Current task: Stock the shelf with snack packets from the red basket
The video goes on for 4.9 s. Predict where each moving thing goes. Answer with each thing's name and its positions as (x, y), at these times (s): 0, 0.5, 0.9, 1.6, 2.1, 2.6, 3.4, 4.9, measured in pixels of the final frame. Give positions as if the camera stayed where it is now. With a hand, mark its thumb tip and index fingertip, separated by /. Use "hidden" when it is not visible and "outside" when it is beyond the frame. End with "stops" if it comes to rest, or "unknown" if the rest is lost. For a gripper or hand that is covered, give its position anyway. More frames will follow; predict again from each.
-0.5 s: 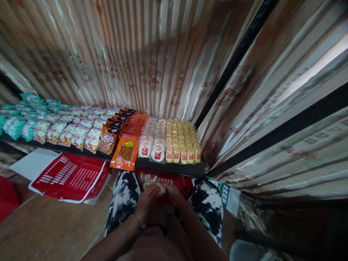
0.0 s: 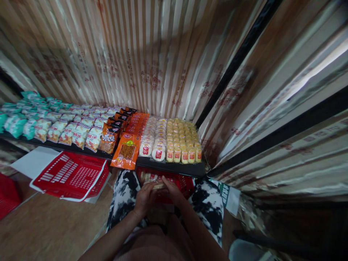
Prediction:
round white pastry in clear packet with red label: (158, 186) (156, 184) (155, 183) (152, 184) (149, 175) (147, 170) (146, 157) (147, 154)
left hand: (156, 189)/(158, 185) (153, 186)/(154, 182) (151, 186)/(152, 184) (148, 186)/(149, 186) (145, 179)/(145, 177) (141, 172)/(140, 167) (142, 166)/(145, 159) (146, 163)/(148, 155)
right hand: (162, 177)/(158, 182) (166, 172)/(159, 183) (163, 175)/(160, 181) (155, 173)/(154, 173) (156, 174)/(156, 171) (150, 171)/(152, 172) (149, 159)/(151, 161) (158, 160)/(155, 155)

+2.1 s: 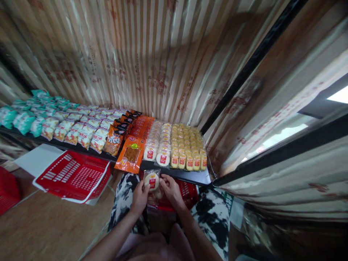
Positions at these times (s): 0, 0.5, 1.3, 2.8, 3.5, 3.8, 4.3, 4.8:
round white pastry in clear packet with red label: (152, 181) (150, 174) (150, 161) (151, 158) stops
left hand: (149, 184)/(149, 183) (146, 176)/(144, 172) (147, 170)/(150, 164) (150, 168)/(153, 160) (151, 169)/(153, 160) (150, 173)/(154, 165) (153, 197)/(155, 192) unknown
right hand: (160, 180)/(160, 176) (154, 176)/(156, 178) (154, 164)/(155, 165) (162, 166)/(160, 159) (162, 166)/(160, 159) (164, 169)/(159, 163) (161, 181)/(154, 181) (156, 201)/(154, 202)

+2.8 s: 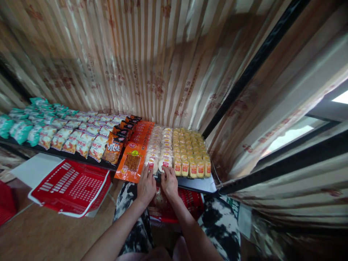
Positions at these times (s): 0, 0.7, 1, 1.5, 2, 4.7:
left hand: (152, 177)/(154, 168) (152, 178)/(154, 168) (151, 183)/(156, 173) (155, 208)/(158, 203) unknown
right hand: (164, 174)/(162, 167) (164, 174)/(161, 167) (166, 178)/(161, 171) (163, 190)/(156, 191) (158, 212)/(157, 213) (163, 201)/(159, 197)

